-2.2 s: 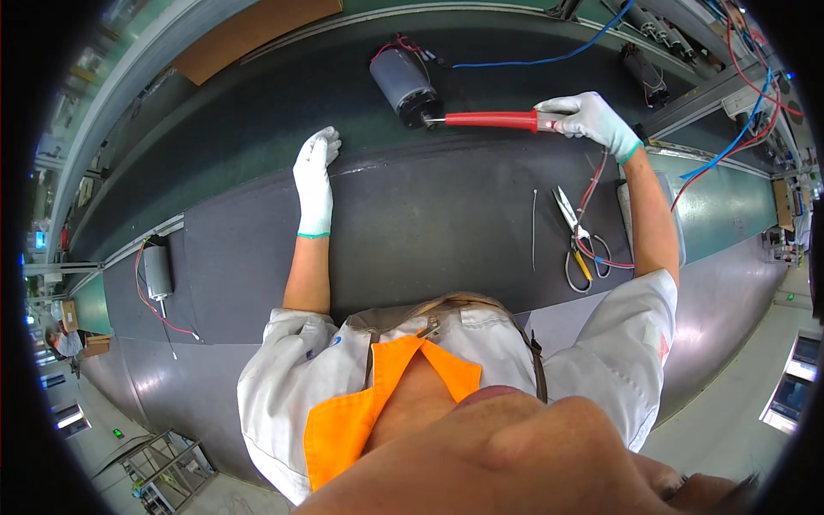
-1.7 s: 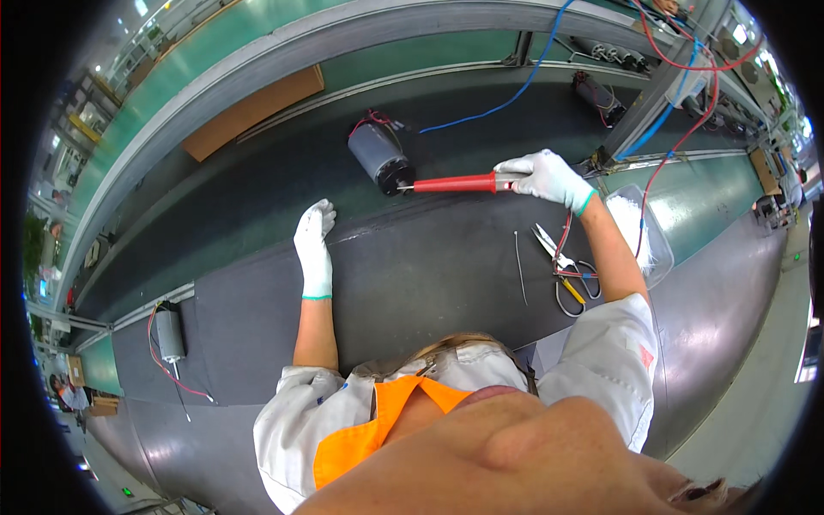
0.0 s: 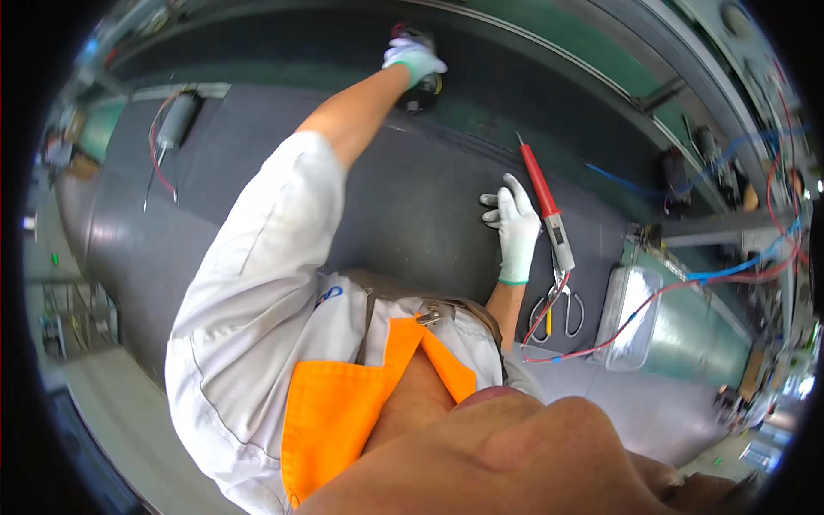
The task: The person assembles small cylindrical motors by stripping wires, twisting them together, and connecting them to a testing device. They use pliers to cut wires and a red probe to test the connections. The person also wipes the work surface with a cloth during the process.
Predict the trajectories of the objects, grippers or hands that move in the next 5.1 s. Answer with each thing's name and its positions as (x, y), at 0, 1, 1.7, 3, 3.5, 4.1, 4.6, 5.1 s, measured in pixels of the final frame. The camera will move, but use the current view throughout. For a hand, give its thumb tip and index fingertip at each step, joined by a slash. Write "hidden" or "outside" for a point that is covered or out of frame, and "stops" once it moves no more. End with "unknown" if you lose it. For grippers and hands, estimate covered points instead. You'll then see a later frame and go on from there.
red test probe: (546, 203) (546, 203) (543, 179) (545, 203) stops
dark gray motor with black end cap: (418, 75) (207, 106) (197, 123) stops
dark gray motor with black end cap: (676, 178) (676, 178) (676, 178) (647, 171) (495, 73) (514, 73) (512, 73) (497, 69)
left hand: (445, 67)/(398, 43) (214, 125)/(202, 93) (381, 135)/(392, 102) (521, 221)/(542, 195) (497, 135)/(503, 124) (511, 66)/(498, 61) (515, 61)/(512, 69) (501, 72)/(483, 49)
right hand: (507, 192)/(508, 177) (534, 206)/(534, 189) (543, 173)/(552, 154) (638, 151)/(648, 154) (483, 70)/(529, 58) (512, 111)/(550, 87) (498, 107)/(519, 105) (563, 236)/(566, 227)

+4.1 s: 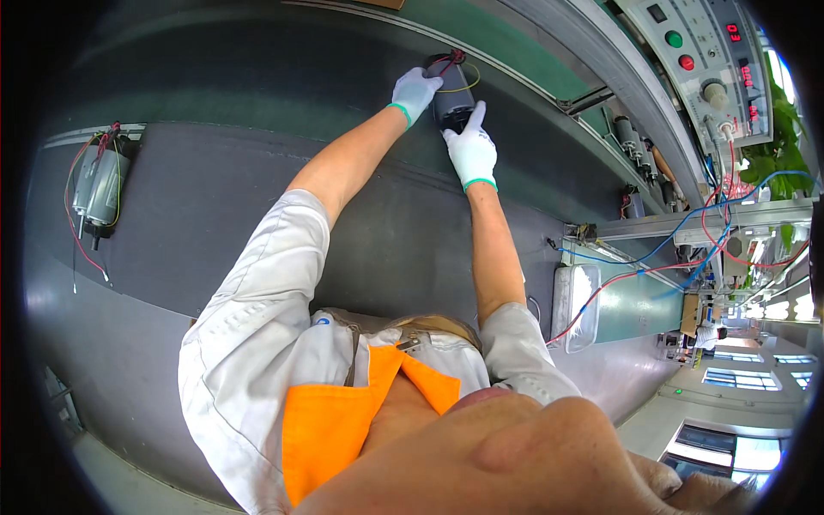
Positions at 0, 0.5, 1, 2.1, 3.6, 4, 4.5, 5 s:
red test probe: (504, 235) (504, 235) (504, 235) (504, 235) (504, 235) (494, 223) (460, 199) (449, 185)
blue test lead with clip: (618, 261) (618, 261) (618, 261) (529, 231) (545, 200) (493, 155) (464, 112) (476, 122)
dark gray motor with black end cap: (452, 93) (454, 96) (436, 89) (421, 83) stops
left hand: (441, 80)/(425, 73) (452, 79)/(446, 84) (434, 90)/(413, 63) (415, 113)/(426, 120) (418, 117)/(435, 126) (375, 85)/(396, 94) (343, 59)/(364, 66) (345, 59)/(366, 66)
right hand: (448, 130)/(485, 104) (435, 129)/(452, 123) (516, 254)/(514, 243) (402, 228)/(388, 224) (443, 154)/(448, 132) (495, 258)/(510, 240) (490, 215)/(484, 206) (469, 216)/(472, 194)

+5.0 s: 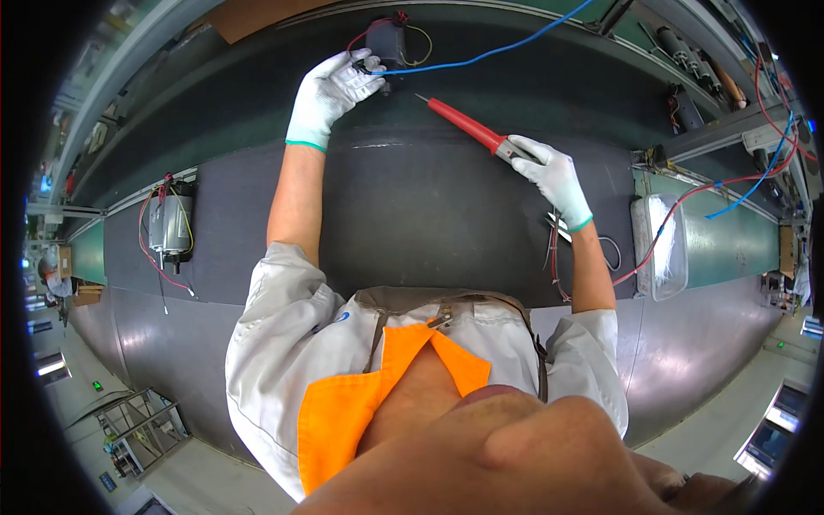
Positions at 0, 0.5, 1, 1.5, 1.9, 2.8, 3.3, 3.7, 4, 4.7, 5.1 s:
red test probe: (483, 134) (452, 114) (537, 146) (573, 151) stops
blue test lead with clip: (466, 62) (451, 55) (468, 55) (363, 117) (531, 203) hidden hidden (638, 186) stops
slim light gray motor: (158, 224) (158, 224) (158, 224) (158, 224) (158, 224) (158, 224) (160, 260) (162, 241) (182, 172) (208, 103) (208, 103)
left hand: (340, 54)/(363, 52) (328, 59)/(352, 55) (349, 74)/(369, 74) (368, 72)/(381, 80) (188, 205)/(171, 204) (181, 123)/(166, 119) (167, 262)/(135, 263) (176, 257)/(149, 257) (192, 191)/(164, 187) (359, 115)/(353, 86) (483, 129)/(486, 110)
right hand: (514, 160)/(513, 137) (482, 129)/(479, 119) (564, 179)/(567, 159) (428, 95)/(407, 99) (451, 189)/(447, 169) (476, 166)/(472, 155) (474, 164)/(471, 153) (472, 164)/(469, 150) (478, 164)/(474, 152) (459, 154)/(457, 142) (494, 131)/(492, 122)

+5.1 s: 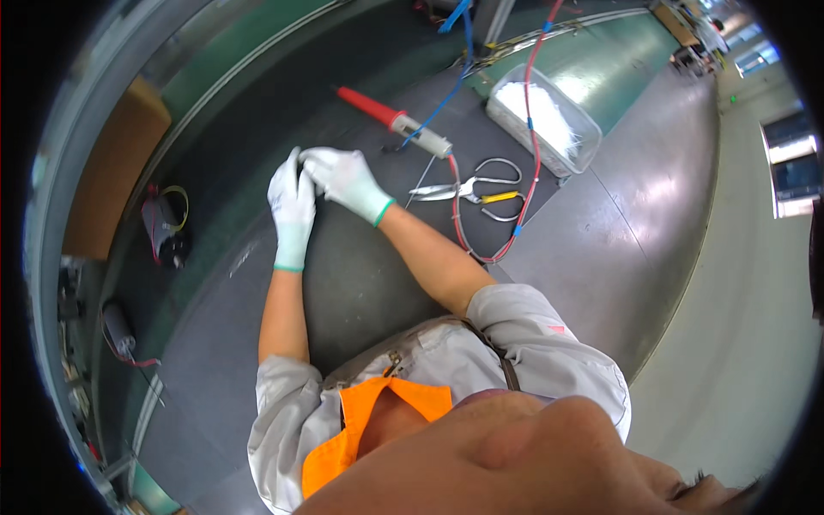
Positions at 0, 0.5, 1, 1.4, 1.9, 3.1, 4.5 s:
red test probe: (393, 120) (393, 120) (393, 120) (393, 120) (399, 114) (485, 130) (476, 107)
left hand: (303, 170)/(295, 152) (298, 168)/(290, 149) (306, 173)/(297, 154) (295, 163)/(289, 147) (333, 162)/(331, 146) (456, 153)/(455, 133) (372, 145)/(370, 130)
right hand: (309, 167)/(303, 159) (303, 169)/(298, 160) (308, 172)/(303, 163) (319, 193)/(313, 171) (440, 151)/(450, 121) (499, 176)/(516, 157) (448, 43)/(460, 21)

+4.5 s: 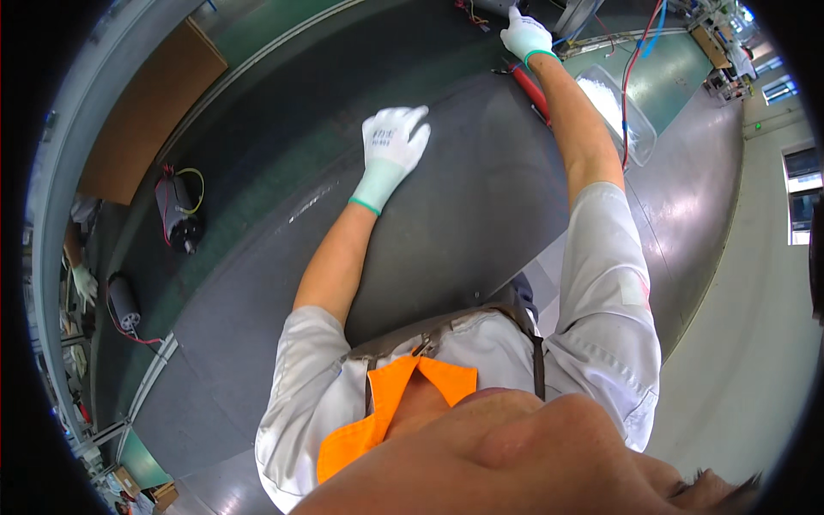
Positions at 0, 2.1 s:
dark gray motor with black end cap: (496, 6) (416, 54)
left hand: (426, 128)/(424, 112) (373, 65)/(364, 61)
right hand: (501, 33)/(514, 11) (426, 81)/(440, 58)

